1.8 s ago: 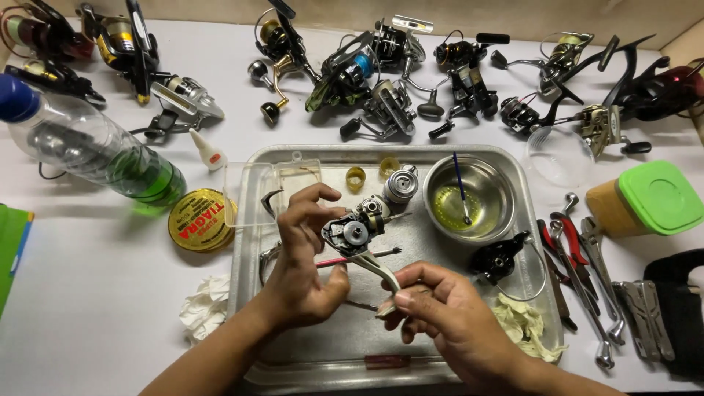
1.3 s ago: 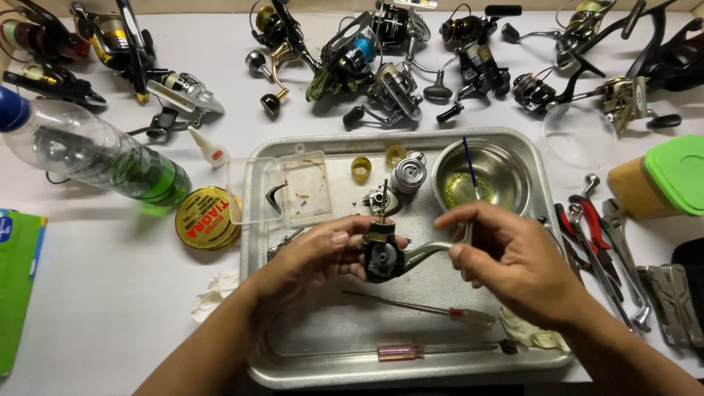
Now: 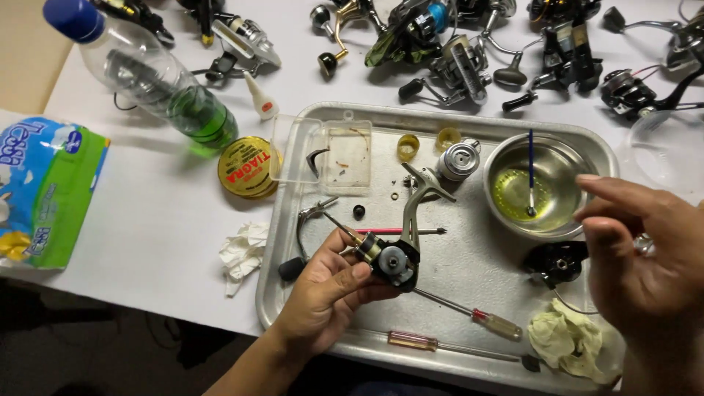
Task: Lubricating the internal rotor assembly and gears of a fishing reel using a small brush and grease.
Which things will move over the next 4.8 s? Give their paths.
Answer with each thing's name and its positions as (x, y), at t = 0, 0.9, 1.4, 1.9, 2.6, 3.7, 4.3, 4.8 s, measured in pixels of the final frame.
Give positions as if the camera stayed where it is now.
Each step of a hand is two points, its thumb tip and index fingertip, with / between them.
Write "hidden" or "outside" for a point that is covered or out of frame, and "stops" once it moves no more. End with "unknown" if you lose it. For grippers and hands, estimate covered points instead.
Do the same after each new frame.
open fishing reel body with silver foot: (395, 259) (391, 261) (378, 257) (317, 247) (317, 254) (335, 255) (340, 254) (361, 263)
small red-handled brush: (396, 231) (396, 231) (396, 231) (396, 231) (359, 236) (444, 94) (458, 98) (387, 260)
left hand: (370, 268)/(369, 249) (365, 273)/(361, 257) (354, 275)/(351, 250) (297, 272)/(278, 253) (296, 277)/(281, 259) (312, 276)/(305, 256) (317, 274)/(313, 252) (333, 278)/(328, 250)
right hand: (598, 226)/(588, 181) (565, 204)/(566, 179) (548, 205)/(548, 184) (610, 164)/(621, 150) (381, 227)/(387, 238) (447, 97)/(448, 90) (460, 100)/(465, 92) (404, 269)/(416, 253)

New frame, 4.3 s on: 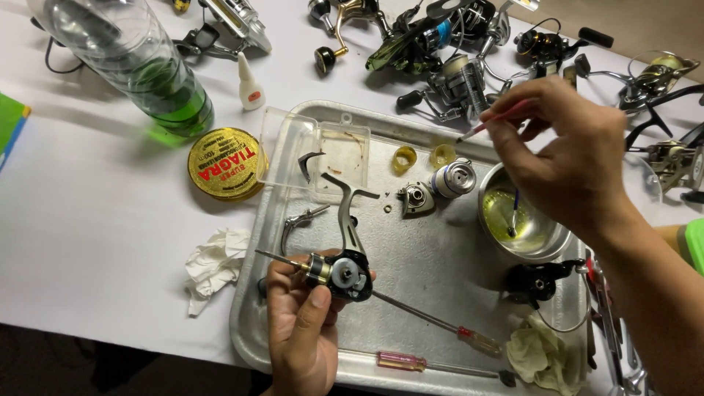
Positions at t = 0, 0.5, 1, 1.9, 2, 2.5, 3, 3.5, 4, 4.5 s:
open fishing reel body with silver foot: (345, 268) (369, 280) (375, 285) (377, 279) (375, 279) (377, 285) (378, 281) (378, 280) (349, 273) (321, 264)
small red-handled brush: (498, 117) (465, 291) (450, 298) (414, 323) (415, 328) (445, 299) (453, 315) (455, 310) (579, 183) (383, 119)
left hand: (321, 292)/(312, 266) (340, 296)/(330, 263) (346, 299)/(337, 268) (352, 298)/(337, 272) (352, 296)/(338, 274) (351, 298)/(341, 276) (352, 295)/(342, 272) (351, 296)/(338, 269) (323, 294)/(309, 264) (297, 290)/(279, 270)
right hand: (488, 118)/(496, 111) (450, 296)/(472, 281) (439, 303)/(450, 290) (421, 340)/(420, 320) (418, 344)/(414, 326) (450, 309)/(445, 310) (444, 324)/(454, 311) (437, 315)/(447, 306) (588, 180)/(586, 140) (391, 128)/(397, 115)

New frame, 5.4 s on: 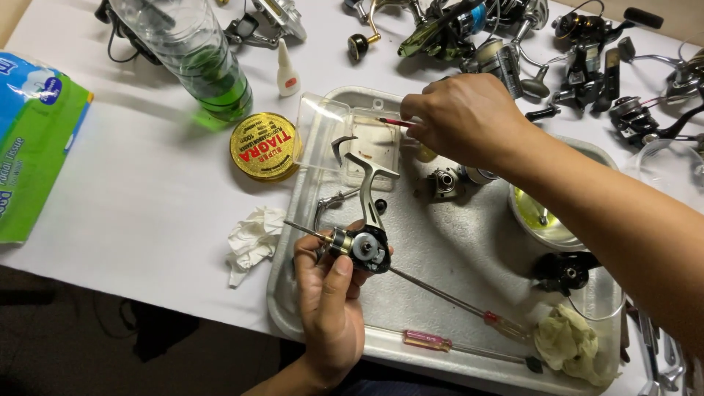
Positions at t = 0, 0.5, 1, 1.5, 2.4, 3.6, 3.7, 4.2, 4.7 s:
open fishing reel body with silver foot: (366, 242) (366, 242) (365, 243) (369, 246) (372, 246) (394, 260) stops
small red-handled brush: (405, 123) (406, 123) (404, 124) (485, 74) (492, 108) (447, 234) (447, 234) (455, 240) (452, 251)
left hand: (343, 263)/(328, 240) (346, 263)/(328, 241) (347, 263)/(330, 241) (350, 266)/(335, 245) (353, 266)/(338, 244) (371, 267)/(364, 246) (372, 268)/(364, 246) (372, 269)/(364, 248) (378, 270)/(364, 248)
right hand: (415, 126)/(421, 117) (409, 125)/(424, 119) (417, 120)/(430, 124) (486, 79)/(486, 74) (491, 122)/(492, 117) (445, 242)/(442, 230) (446, 240)/(440, 232) (450, 242)/(447, 240) (437, 249)/(440, 246)

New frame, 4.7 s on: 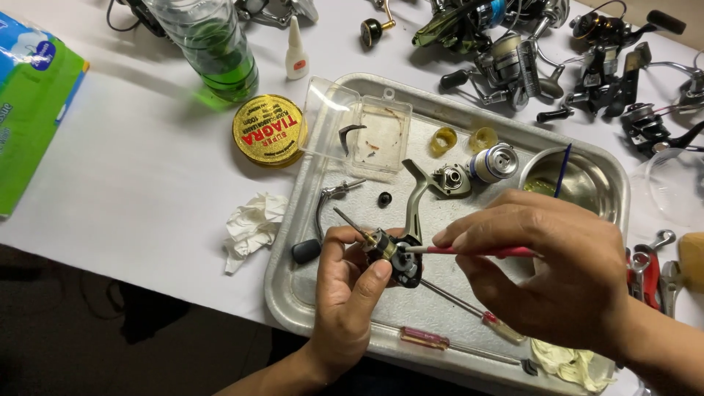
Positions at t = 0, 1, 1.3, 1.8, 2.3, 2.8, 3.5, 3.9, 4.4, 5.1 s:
open fishing reel body with silver foot: (401, 255) (400, 250) (402, 251) (405, 256) (407, 258) (407, 258) (405, 253) (406, 254) (404, 254) (380, 242)
small red-handled brush: (471, 251) (480, 278) (483, 259) (499, 257) (489, 250) (505, 259) (490, 290) (509, 268) (566, 79) (412, 108)
left hand: (384, 266)/(371, 242) (378, 264)/(363, 241) (376, 263)/(363, 239) (380, 267)/(371, 243) (382, 269)/(372, 244) (382, 267)/(371, 244) (381, 264)/(371, 248) (382, 264)/(371, 248) (381, 266)/(366, 247) (357, 263)/(344, 244)
right hand: (454, 247)/(459, 244) (465, 273)/(467, 273) (464, 255)/(472, 256) (476, 255)/(487, 253) (467, 242)/(473, 246) (482, 250)/(495, 252) (465, 283)/(475, 283) (488, 263)/(502, 262) (553, 74)/(531, 45) (420, 122)/(426, 98)

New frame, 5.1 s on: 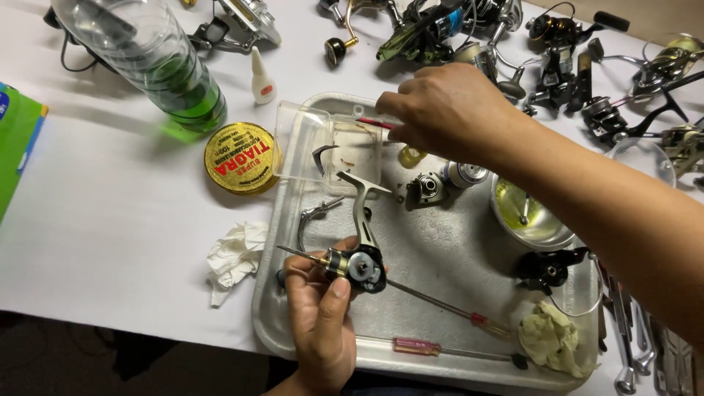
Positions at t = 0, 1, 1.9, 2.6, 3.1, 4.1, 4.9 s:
open fishing reel body with silver foot: (362, 262) (344, 261) (338, 266) (331, 268) (348, 273) (326, 280) (385, 279)
small red-handled brush: (382, 124) (385, 125) (401, 140) (406, 141) stops
left hand: (341, 286)/(327, 267) (329, 282)/(314, 264) (319, 277)/(298, 260) (302, 278)/(286, 256) (314, 279)/(299, 256) (285, 289)/(266, 262) (337, 278)/(327, 253)
right hand: (391, 136)/(395, 112) (402, 119)/(425, 127) (410, 165)/(429, 127) (579, 313)/(589, 309) (546, 342)/(550, 315) (558, 325)/(553, 318) (553, 322)/(548, 313)

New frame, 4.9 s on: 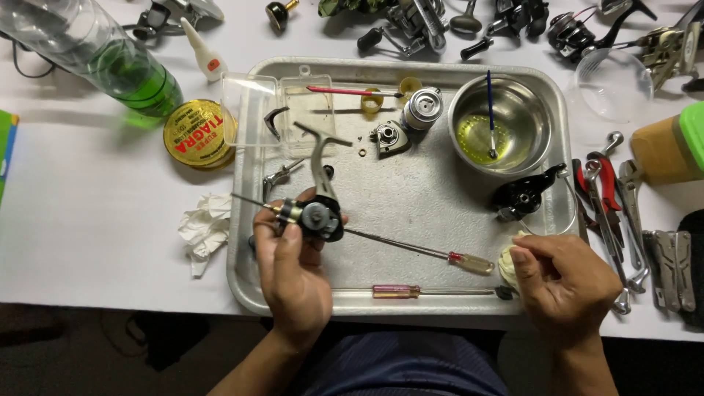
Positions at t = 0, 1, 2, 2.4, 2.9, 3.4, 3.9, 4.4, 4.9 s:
open fishing reel body with silver foot: (316, 212) (361, 225) (359, 220) stops
screwdriver with clear and red handle: (424, 250) (441, 267) stops
small red-handled brush: (353, 91) (353, 91) (353, 91) (353, 91) (353, 91) (353, 91) (353, 91) (353, 91) (331, 87)
silver and black reel side cover: (388, 137) (388, 137) (368, 155) (382, 154) (431, 240) (426, 250) (414, 238) (391, 219) (395, 211)
left hand: (293, 229)/(285, 210) (343, 230)/(336, 217) (315, 287)/(298, 241) (293, 226)/(277, 189) (385, 199)/(388, 158) (411, 313)/(396, 208) (428, 281)/(402, 208) (404, 248)/(399, 190) (399, 241)/(398, 186)
right hand: (519, 247)/(518, 241) (471, 270)/(473, 265) (377, 135)/(384, 130) (391, 141)/(373, 110) (455, 246)/(438, 206) (448, 259)/(439, 225) (434, 250)/(431, 224) (458, 194)/(459, 180) (347, 82)/(359, 83)

